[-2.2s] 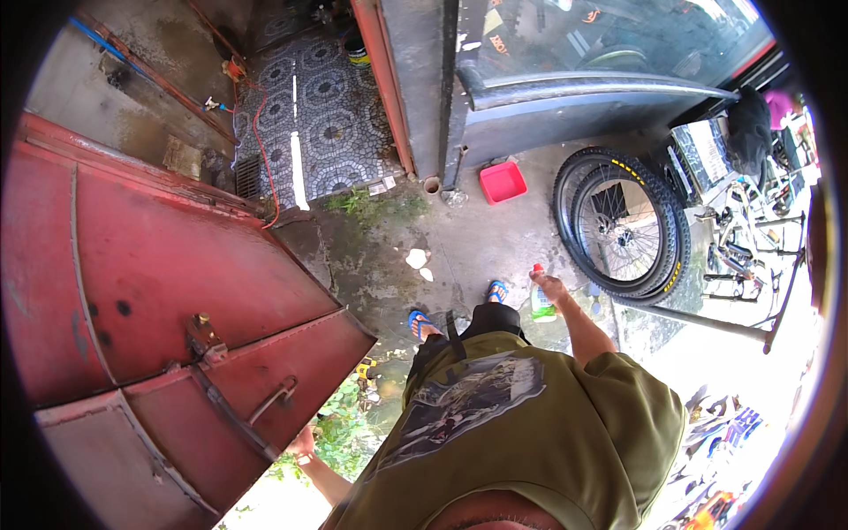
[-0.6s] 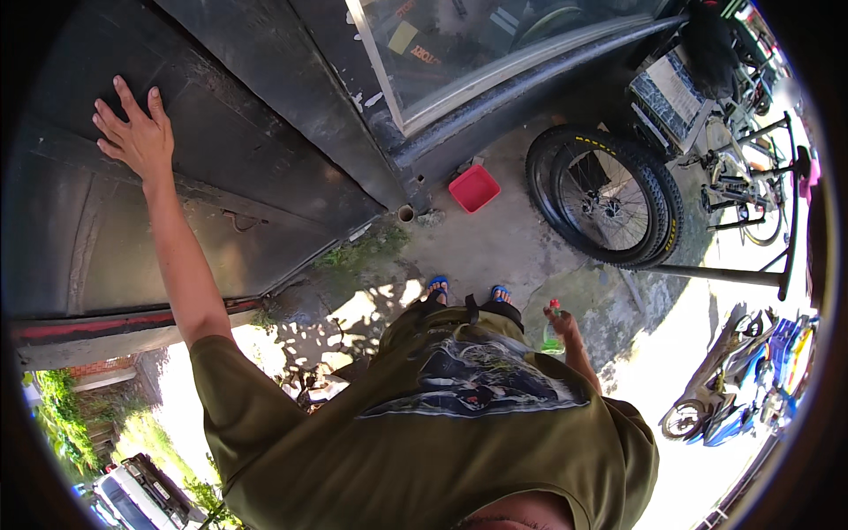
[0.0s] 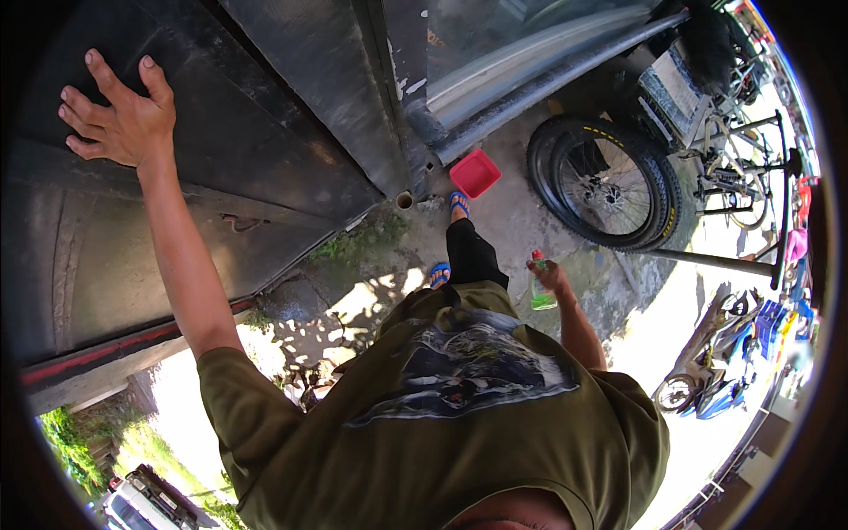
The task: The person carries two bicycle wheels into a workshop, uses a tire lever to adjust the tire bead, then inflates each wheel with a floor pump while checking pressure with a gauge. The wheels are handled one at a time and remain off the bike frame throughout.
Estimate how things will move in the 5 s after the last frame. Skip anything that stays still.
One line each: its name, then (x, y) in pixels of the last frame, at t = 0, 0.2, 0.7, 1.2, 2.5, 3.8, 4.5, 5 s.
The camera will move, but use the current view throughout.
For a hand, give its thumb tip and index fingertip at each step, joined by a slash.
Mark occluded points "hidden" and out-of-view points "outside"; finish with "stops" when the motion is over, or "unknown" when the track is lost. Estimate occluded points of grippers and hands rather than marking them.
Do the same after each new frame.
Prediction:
red and black metal door: (186, 199) (191, 198) (195, 201) (207, 186) hidden hidden hidden hidden
green bottle with red cap: (541, 281) (523, 284) (518, 271) (523, 294) (610, 321) (658, 174) (608, 176) (599, 183)
black knobby-tire bicycle wheel: (599, 185) (599, 185) (599, 185) (599, 185) (599, 185) (599, 185) (599, 206) (577, 205)
black knobby-tire bicycle wheel with yellow lettering: (613, 183) (613, 183) (613, 183) (613, 183) (613, 183) (613, 183) (614, 197) (598, 206)
left hand: (152, 54)/(105, 47) (153, 50)/(104, 45) (151, 53)/(101, 48) (135, 66)/(94, 67) (659, 202)/(650, 189) (618, 187)/(629, 153) (608, 184)/(613, 174) (585, 199)/(606, 181)
right hand: (527, 262)/(540, 268) (503, 271)/(520, 277) (499, 254)/(513, 261) (506, 278)/(519, 282) (609, 315)/(615, 316) (661, 184)/(665, 182) (645, 175)/(658, 167) (651, 195)/(652, 189)

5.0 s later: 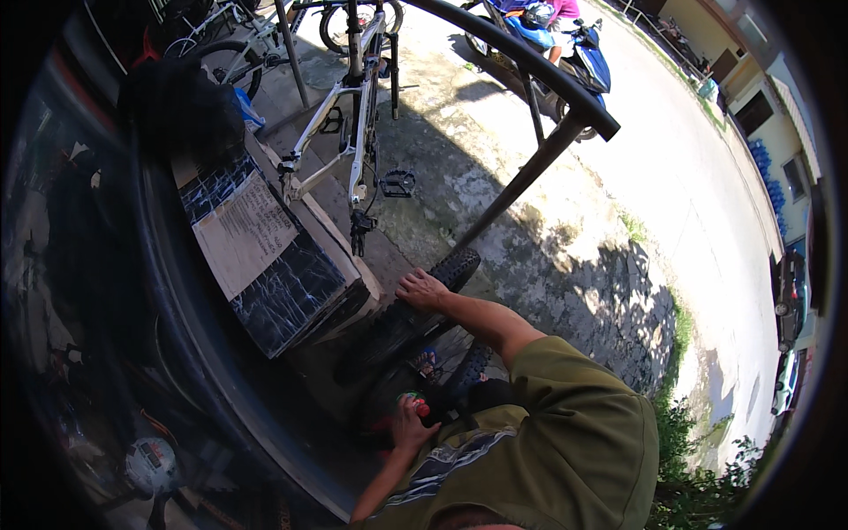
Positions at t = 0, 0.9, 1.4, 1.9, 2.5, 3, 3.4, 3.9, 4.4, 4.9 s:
green bottle with red cap: (416, 403) (476, 360) (509, 321) (520, 272) (534, 185) (503, 124) (480, 70) (450, 14) outside outside
black knobby-tire bicycle wheel: (431, 395) (454, 363) (482, 341) (522, 294) (542, 200) (513, 141) (491, 90) (456, 33) (439, 2) outside
black knobby-tire bicycle wheel with yellow lettering: (407, 315) (532, 327) (595, 377) (606, 362) (598, 264) (587, 192) (563, 144) (515, 90) (490, 56) (466, 44)
left hand: (440, 425)/(413, 396) (477, 392)/(475, 351) (509, 354)/(507, 312) (534, 299)/(516, 263) (553, 202)/(527, 179) (523, 138)/(496, 121) (498, 79)/(476, 69) (463, 21)/(447, 12) outside outside
right hand: (409, 297)/(400, 292) (584, 359)/(592, 336) (628, 390)/(642, 378) (636, 379)/(648, 371) (632, 257)/(640, 255) (611, 172)/(618, 169) (582, 119)/(589, 116) (531, 59)/(536, 58) (500, 30)/(507, 29) (479, 14)/(484, 14)

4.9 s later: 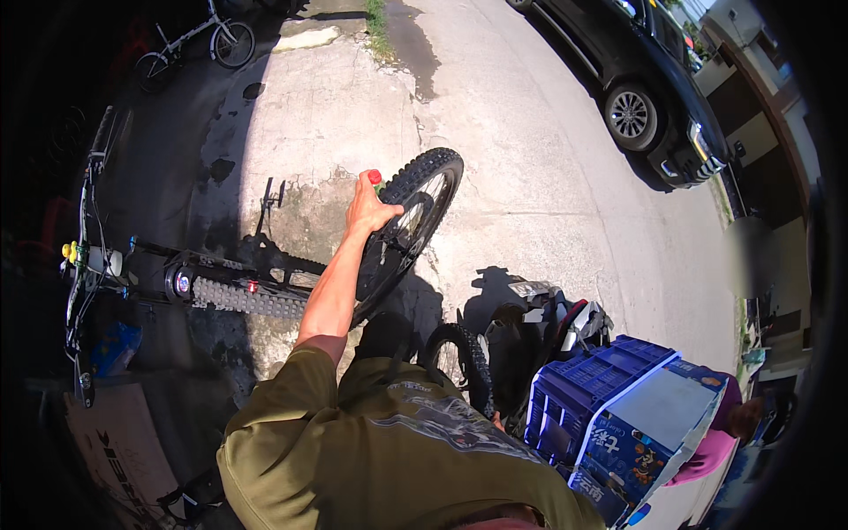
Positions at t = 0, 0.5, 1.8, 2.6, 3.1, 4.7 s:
green bottle with red cap: (376, 182) (301, 137) (162, 140) (94, 120) (73, 127) (68, 83)
black knobby-tire bicycle wheel: (401, 238) (335, 143) (190, 121) (109, 107) (87, 115) (76, 78)
black knobby-tire bicycle wheel with yellow lettering: (457, 378) (463, 247) (255, 48) (154, 67) (127, 68) (99, 55)
left hand: (399, 210)/(371, 176) (327, 142)/(296, 136) (179, 126)/(157, 147) (106, 110)/(93, 122) (81, 120)/(71, 130) (73, 81)/(68, 84)
right hand: (489, 416)/(508, 404) (503, 274)/(522, 264) (271, 34)/(270, 30) (162, 55)/(164, 51) (131, 60)/(136, 55) (100, 51)/(106, 46)

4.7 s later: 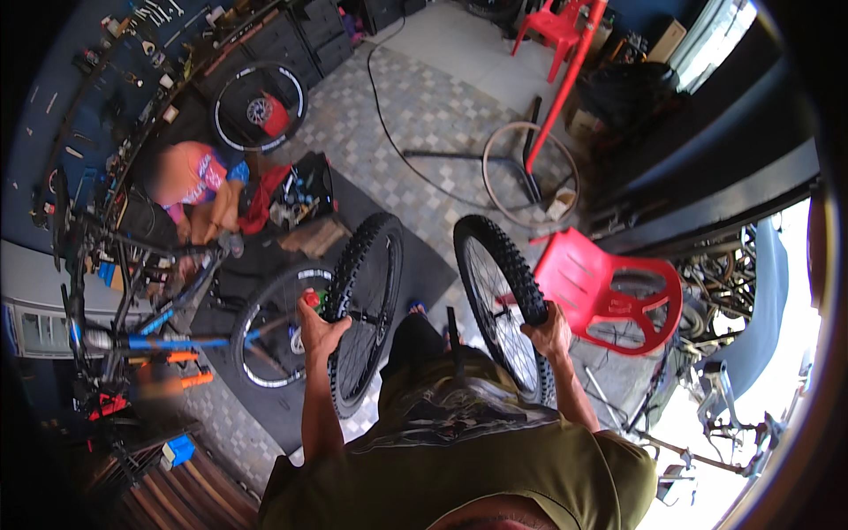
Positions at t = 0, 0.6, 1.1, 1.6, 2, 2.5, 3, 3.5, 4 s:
green bottle with red cap: (315, 299) (334, 129) (335, 53) (357, 16) (369, 2) (384, 2) (396, 2) outside outside
black knobby-tire bicycle wheel: (364, 315) (366, 146) (366, 63) (377, 23) (390, 5) outside outside outside outside
black knobby-tire bicycle wheel with yellow lettering: (505, 311) (488, 164) (478, 71) (475, 27) (479, 11) outside outside outside outside
left hand: (347, 321)/(309, 294) (358, 140)/(329, 126) (355, 59)/(331, 51) (372, 21)/(354, 14) (380, 6)/(365, 1) (397, 5)/(380, 1) (412, 2)/(392, 1) outside outside
right hand: (525, 330)/(545, 307) (503, 171)/(525, 164) (491, 71)/(507, 66) (488, 25)/(501, 21) (491, 5)/(501, 2) outside outside outside outside

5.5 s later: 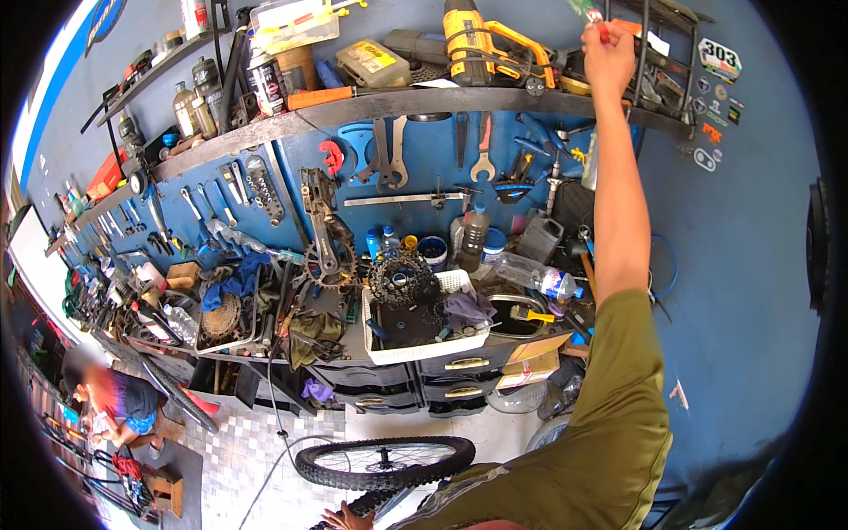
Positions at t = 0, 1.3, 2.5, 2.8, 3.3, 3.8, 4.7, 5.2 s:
black knobby-tire bicycle wheel: (364, 507) outside outside (330, 527) outside outside stops
black knobby-tire bicycle wheel with yellow lettering: (384, 461) (385, 497) (398, 429) stops
metal air blow gun on a hose: hidden hidden (290, 331) (307, 311) (283, 325) (254, 435) (280, 497) (285, 479)
left hand: (364, 506)/(345, 499) outside outside outside outside outside outside outside
right hand: (580, 27)/(590, 29) outside/(392, 523) (278, 336)/(295, 318) (292, 326)/(309, 303) (280, 351)/(295, 330) (268, 439)/(255, 429) (270, 497)/(271, 489) (276, 475)/(288, 482)

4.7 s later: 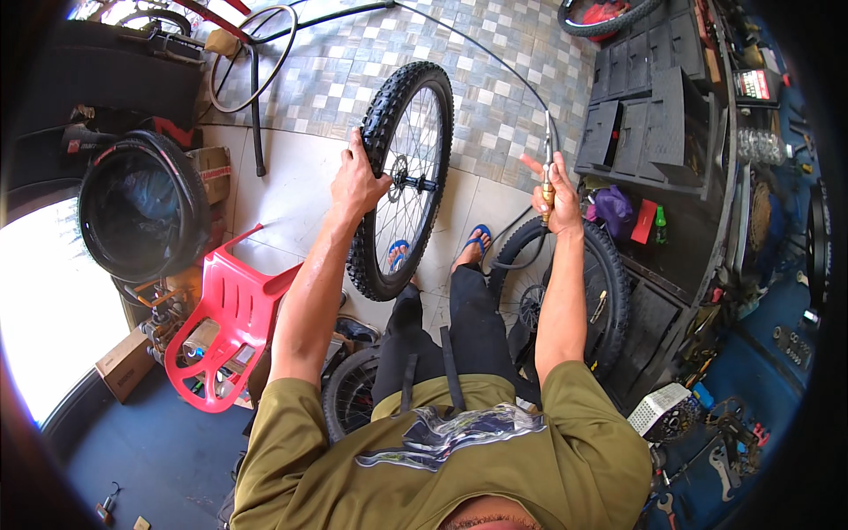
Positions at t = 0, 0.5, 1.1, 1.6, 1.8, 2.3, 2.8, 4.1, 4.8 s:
black knobby-tire bicycle wheel: (401, 180) (412, 183) (434, 180) (439, 178) (441, 179) (443, 183) (435, 185) (440, 180) (431, 198)
metal air blow gun on a hose: (549, 170) (569, 183) (566, 193) (503, 204) (478, 206) (463, 203) (459, 212) (465, 206) (450, 219)
left hand: (385, 178)/(349, 127) (407, 179)/(374, 128) (433, 175)/(402, 118) (432, 173)/(411, 114) (432, 175)/(416, 115) (436, 182)/(419, 123) (427, 186)/(408, 128) (442, 173)/(403, 119) (440, 195)/(403, 164)
right hand: (558, 164)/(557, 151) (578, 174)/(562, 183) (561, 191)/(564, 180) (506, 186)/(488, 204) (473, 200)/(472, 215) (449, 204)/(458, 206) (458, 204)/(463, 207) (461, 206)/(466, 212) (446, 218)/(452, 220)

